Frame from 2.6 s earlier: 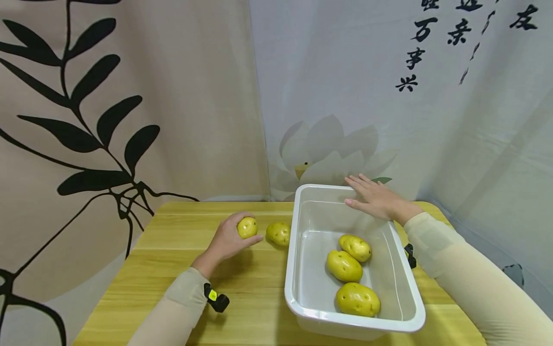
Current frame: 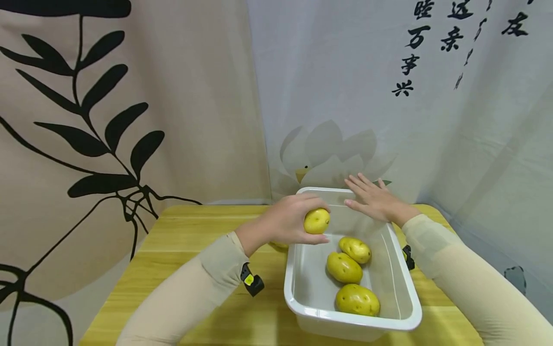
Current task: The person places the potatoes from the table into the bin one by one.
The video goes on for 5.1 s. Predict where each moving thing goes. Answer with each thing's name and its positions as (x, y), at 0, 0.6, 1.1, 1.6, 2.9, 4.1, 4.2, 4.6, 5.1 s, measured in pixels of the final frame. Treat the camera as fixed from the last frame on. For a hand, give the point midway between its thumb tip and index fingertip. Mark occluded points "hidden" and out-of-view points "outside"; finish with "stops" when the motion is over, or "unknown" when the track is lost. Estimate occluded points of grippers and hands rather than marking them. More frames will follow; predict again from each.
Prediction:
yellow potato: (316, 221) (349, 224) (376, 246) (369, 258) (319, 290) stops
left hand: (323, 227) (355, 230) (378, 254) (370, 266) (365, 278) (369, 270) (366, 266) (341, 240) (307, 220)

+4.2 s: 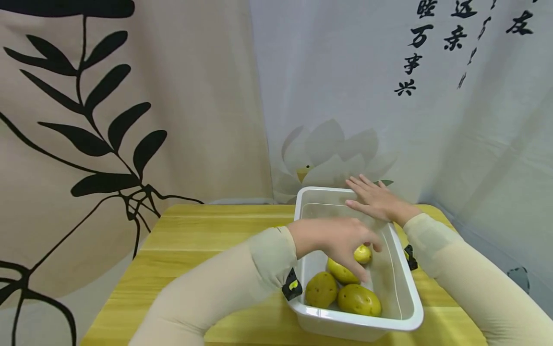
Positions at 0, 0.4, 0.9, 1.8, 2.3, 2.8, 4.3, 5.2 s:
yellow potato: (280, 234) (280, 234) (280, 234) (280, 234) (280, 234) (277, 235) (260, 237) (264, 233)
left hand: (367, 266) (342, 240) (309, 220) (275, 217) (274, 224) (279, 230) (261, 237) (268, 237)

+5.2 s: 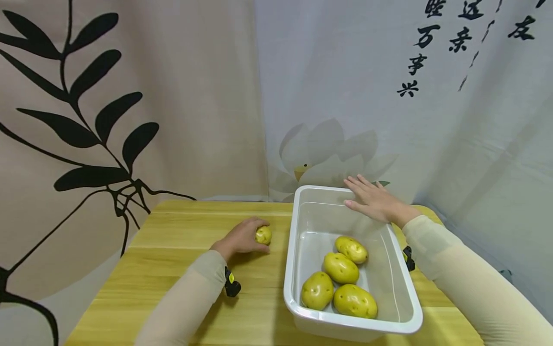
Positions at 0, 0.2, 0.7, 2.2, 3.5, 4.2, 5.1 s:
yellow potato: (263, 235) (263, 235) (262, 235) (259, 230) (263, 214) (275, 209) (320, 216)
left hand: (264, 237) (265, 237) (266, 236) (262, 231) (270, 215) (283, 211) (325, 221)

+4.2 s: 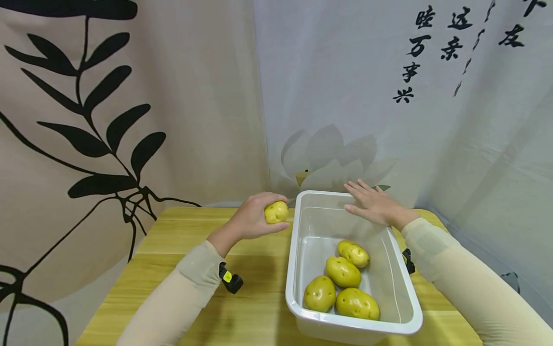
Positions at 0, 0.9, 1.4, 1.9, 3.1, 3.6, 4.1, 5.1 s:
yellow potato: (276, 212) (317, 217) (344, 229) (361, 234) (354, 249) (355, 251) (353, 253) (323, 256)
left hand: (284, 214) (324, 223) (348, 235) (365, 241) (355, 256) (356, 259) (353, 260) (357, 257)

